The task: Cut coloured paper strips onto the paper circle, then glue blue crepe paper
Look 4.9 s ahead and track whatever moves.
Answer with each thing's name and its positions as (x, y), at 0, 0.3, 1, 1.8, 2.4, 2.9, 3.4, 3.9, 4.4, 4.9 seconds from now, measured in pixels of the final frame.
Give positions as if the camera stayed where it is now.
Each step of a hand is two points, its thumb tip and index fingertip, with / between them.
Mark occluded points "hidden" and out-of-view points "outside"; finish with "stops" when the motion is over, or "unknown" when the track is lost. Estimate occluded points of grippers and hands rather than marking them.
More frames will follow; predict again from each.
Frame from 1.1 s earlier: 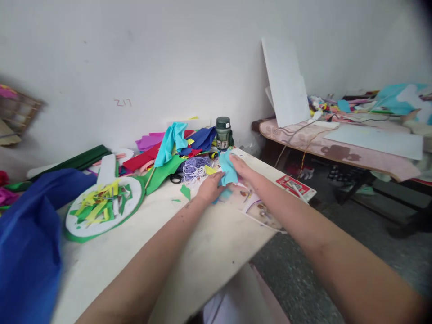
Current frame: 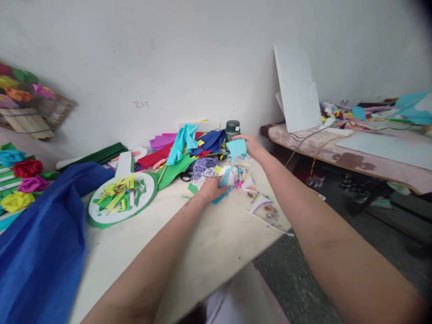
large light blue crepe paper piece: (236, 149) (230, 161) (200, 143) (199, 165) (197, 165) (184, 150) (189, 147) (168, 145) (181, 132) (186, 136)
small light blue crepe paper strip: hidden hidden hidden hidden hidden (207, 188) (208, 172) (210, 157) (200, 168) (202, 161)
left hand: (229, 187)/(227, 183) (217, 158)/(223, 160) (203, 156)/(209, 161) (195, 167)/(193, 177) (197, 168)/(195, 175) (184, 162)/(185, 163) (189, 159)/(187, 167) (171, 154)/(174, 162) (181, 145)/(179, 149) unknown
right hand: (237, 142)/(232, 140) (231, 148)/(223, 141) (203, 157)/(203, 142) (205, 169)/(202, 156) (201, 167)/(199, 169) (194, 181)/(193, 179) (192, 183)/(200, 185) (217, 151)/(219, 158) (203, 167)/(203, 171) (209, 163)/(209, 169)

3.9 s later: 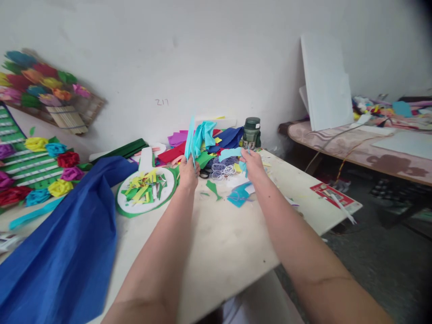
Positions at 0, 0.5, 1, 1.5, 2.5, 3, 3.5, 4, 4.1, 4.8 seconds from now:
large light blue crepe paper piece: (190, 140) (202, 126) (207, 131) (213, 137) stops
small light blue crepe paper strip: (230, 154) (219, 165) (222, 158) (226, 162) hidden hidden hidden hidden hidden hidden
folded white paper: hidden hidden hidden hidden (242, 177) (245, 175) (242, 167) (239, 152) (237, 159) (239, 161)
left hand: (193, 150)/(195, 158) (200, 141)/(199, 145) unknown
right hand: (239, 148)/(240, 155) (222, 164)/(222, 168) (229, 160)/(228, 167) (222, 166)/(228, 170) (249, 163)/(246, 166) (257, 169)/(245, 163) (257, 159)/(252, 158) (253, 156)/(249, 156) (255, 156)/(250, 156) (255, 154)/(246, 151)

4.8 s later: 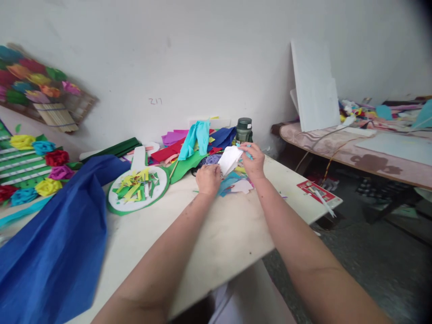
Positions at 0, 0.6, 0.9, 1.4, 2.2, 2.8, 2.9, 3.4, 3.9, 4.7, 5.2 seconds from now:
blue paper pieces: (227, 184) (227, 184) (227, 184) (227, 184) (227, 184) (228, 181) (226, 181) (223, 181) (219, 177) (201, 175) (169, 172)
folded white paper: (229, 159) (223, 156) (223, 157) (208, 151) (175, 150) (179, 153) stops
left hand: (221, 167)/(219, 168) (211, 165)/(210, 167) (213, 165)/(212, 170) (199, 159)/(203, 165) (196, 144)/(193, 146) (232, 189)/(227, 180) (230, 188)/(226, 181) (222, 178)/(222, 179) (217, 177)/(218, 181) (212, 174)/(215, 179) (189, 173)/(186, 179)
right hand: (245, 152)/(236, 150) (245, 155)/(241, 151) (233, 156)/(230, 161) (229, 162)/(227, 161) (234, 156)/(232, 161) (236, 164)/(230, 163) (235, 165)/(230, 164) (229, 175)/(229, 174) (223, 177)/(223, 176) (212, 180)/(214, 183) (203, 176)/(212, 178)

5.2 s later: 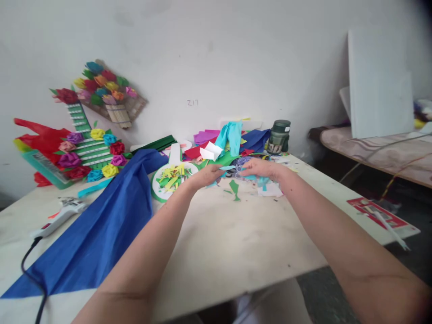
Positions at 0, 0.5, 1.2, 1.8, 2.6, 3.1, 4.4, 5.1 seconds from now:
blue paper pieces: (227, 169) (175, 157) (173, 170) (174, 172) (174, 172) (176, 171) (175, 176) (175, 176)
left hand: (226, 171)/(222, 177) (173, 156)/(176, 159) (169, 170)/(174, 161) (182, 174)/(180, 166) (179, 178)/(180, 170) (179, 177)/(179, 170) (183, 175)/(183, 166) (248, 182)/(246, 185)
right hand: (240, 176)/(248, 179) (189, 148)/(191, 153) (177, 163)/(174, 159) (175, 154)/(172, 158) (172, 193)/(177, 185) (172, 195)/(176, 197) (212, 166)/(210, 167) (257, 182)/(256, 180)

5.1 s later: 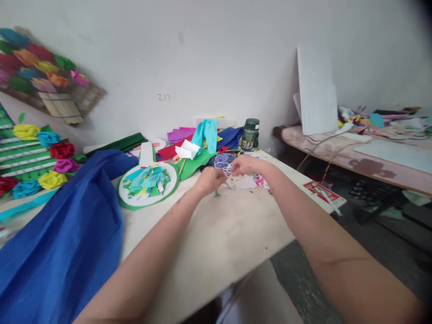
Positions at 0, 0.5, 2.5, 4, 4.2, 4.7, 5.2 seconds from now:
small white paper scraps: (244, 183) (240, 179) (131, 166) (143, 174) stops
left hand: (226, 178)/(224, 181) (233, 185)/(233, 184) (111, 154)/(130, 164) (144, 172)/(146, 175) (142, 171)/(142, 169) (127, 159)/(139, 167) (169, 158)/(167, 154)
right hand: (234, 177)/(233, 175) (247, 182)/(245, 178) (175, 162)/(178, 169) (148, 173)/(148, 170) (147, 173)/(148, 169) (149, 161)/(149, 164) (175, 149)/(174, 155)

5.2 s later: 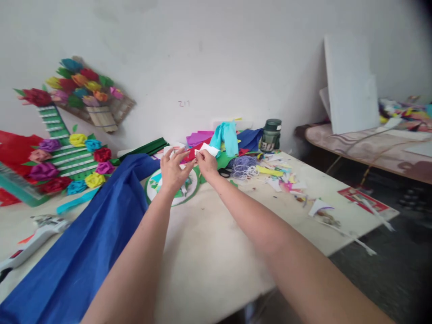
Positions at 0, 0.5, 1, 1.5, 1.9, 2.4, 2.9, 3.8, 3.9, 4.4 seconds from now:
thin white paper strip: (375, 212) (375, 212) (375, 212) (375, 212) (340, 186) (270, 167) hidden hidden hidden hidden
left hand: (192, 161)/(190, 157) (282, 218)/(293, 209) (338, 221)/(339, 212) (310, 193)/(304, 185) (292, 182)/(285, 173) (272, 159)/(268, 165) (264, 156)/(262, 156) (284, 184)/(267, 168) (285, 184)/(266, 168) (289, 186)/(269, 170)
right hand: (197, 152)/(196, 158) (244, 135)/(238, 142) (273, 134)/(268, 144) (348, 184)/(355, 182) (338, 186)/(335, 189) (273, 167)/(269, 162) (274, 147)/(274, 152) (274, 164)/(272, 161) (274, 164)/(272, 161) (313, 165)/(308, 161)

